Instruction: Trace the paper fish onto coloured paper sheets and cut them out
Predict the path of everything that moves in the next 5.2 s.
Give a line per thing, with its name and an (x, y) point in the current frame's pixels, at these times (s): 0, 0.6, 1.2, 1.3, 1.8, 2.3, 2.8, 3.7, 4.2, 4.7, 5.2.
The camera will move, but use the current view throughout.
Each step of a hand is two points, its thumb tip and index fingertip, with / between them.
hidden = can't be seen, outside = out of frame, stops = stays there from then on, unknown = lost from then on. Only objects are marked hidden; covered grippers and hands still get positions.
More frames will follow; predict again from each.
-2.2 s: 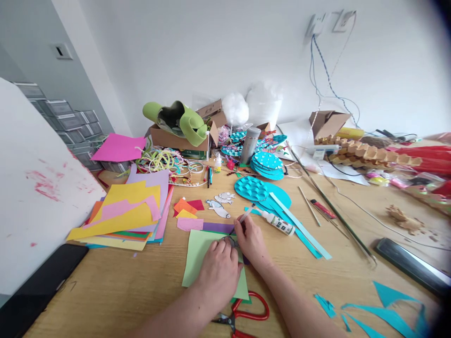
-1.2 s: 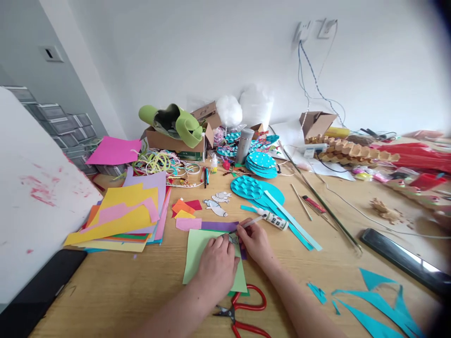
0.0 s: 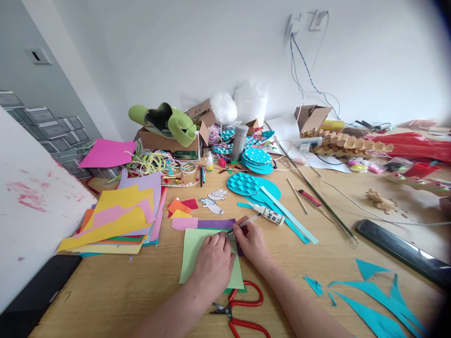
right hand: (234, 224)/(236, 230) (237, 225)/(238, 232) (236, 225)/(237, 228) (236, 225)/(237, 229) (239, 224)/(240, 227) (241, 223)/(242, 226) (241, 222)/(242, 226) (239, 226)/(240, 230) (239, 227)/(240, 230) (242, 229)/(244, 235) (243, 230)/(244, 236)

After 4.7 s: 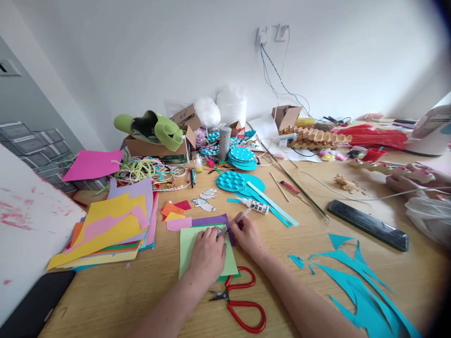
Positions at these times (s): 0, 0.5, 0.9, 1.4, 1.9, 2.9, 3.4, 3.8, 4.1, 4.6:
translucent pen with black tip: (238, 220) (239, 220) (238, 219) (238, 220) (239, 220) (229, 231) stops
left hand: (223, 243)/(226, 234) (223, 243)/(226, 233) (224, 244)/(226, 233) (224, 244)/(226, 233) (224, 243)/(226, 233) (204, 239)/(215, 221) (205, 238)/(216, 225) (205, 239)/(216, 228) (205, 239)/(216, 230) (206, 238)/(215, 232)
right hand: (232, 222)/(234, 226) (233, 222)/(235, 227) (232, 221)/(233, 227) (233, 222)/(235, 228) (234, 223)/(235, 228) (219, 234)/(219, 236) stops

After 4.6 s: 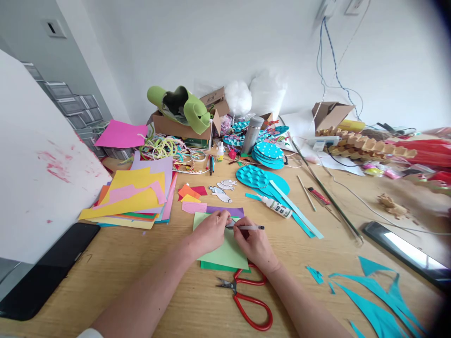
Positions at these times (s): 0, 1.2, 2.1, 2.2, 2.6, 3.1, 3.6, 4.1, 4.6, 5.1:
translucent pen with black tip: (246, 227) (248, 224) (251, 222) (251, 222) (253, 221) (254, 220) stops
left hand: (220, 227)/(231, 223) (226, 222)/(230, 224) (228, 223)/(232, 225) (227, 223)/(232, 225) (230, 225)/(231, 225) stops
right hand: (235, 228)/(234, 230) (235, 227)/(236, 230) (240, 225)/(241, 229) (240, 225)/(241, 229) (242, 223)/(243, 227) (243, 223)/(243, 227) stops

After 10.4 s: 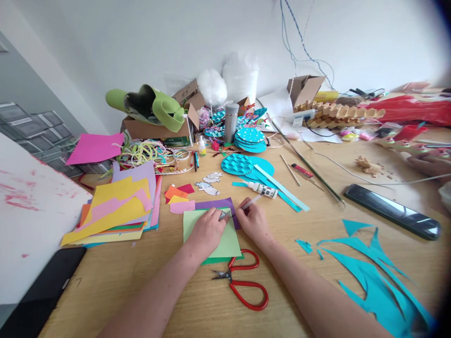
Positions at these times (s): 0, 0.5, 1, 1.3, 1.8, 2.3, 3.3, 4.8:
translucent pen with black tip: (246, 206) (246, 206) (249, 207) (250, 206) (225, 191) (219, 194) stops
left hand: (222, 222)/(228, 217) (222, 222)/(229, 219) (223, 224)/(230, 218) (235, 228)/(229, 219) (235, 237)/(225, 220) (234, 237)/(224, 217) (233, 237)/(224, 217) (237, 234)/(227, 217)
right hand: (239, 209)/(240, 213) (240, 210)/(241, 213) (240, 209)/(242, 214) (239, 209)/(241, 212) (216, 199)/(219, 202) (213, 198)/(215, 203) (213, 201)/(214, 206) (212, 204)/(214, 207)

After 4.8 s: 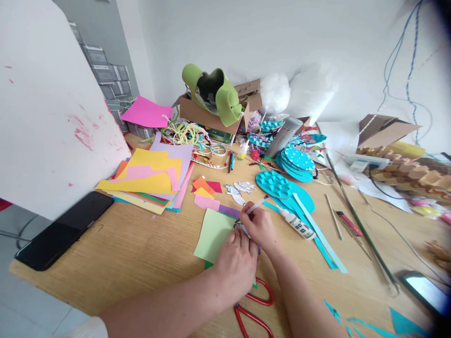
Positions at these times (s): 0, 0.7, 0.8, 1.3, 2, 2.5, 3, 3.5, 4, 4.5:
translucent pen with black tip: (251, 209) (248, 210) (248, 210) (247, 212) (247, 211) (246, 212) (247, 211) (245, 212) (244, 212) (280, 201)
left hand: (257, 257)/(251, 235) (259, 260)/(250, 238) (259, 260)/(250, 237) (257, 259)/(250, 237) (258, 259)/(250, 237) (257, 262)/(250, 249) (254, 263)/(249, 248) stops
right hand: (242, 214)/(243, 218) (240, 216)/(241, 220) (240, 216)/(241, 220) (239, 216)/(239, 221) (239, 218)/(240, 222) (239, 218)/(240, 223) (238, 218)/(239, 223) (238, 219)/(239, 224) (239, 221)/(241, 225) (260, 198)/(258, 202)

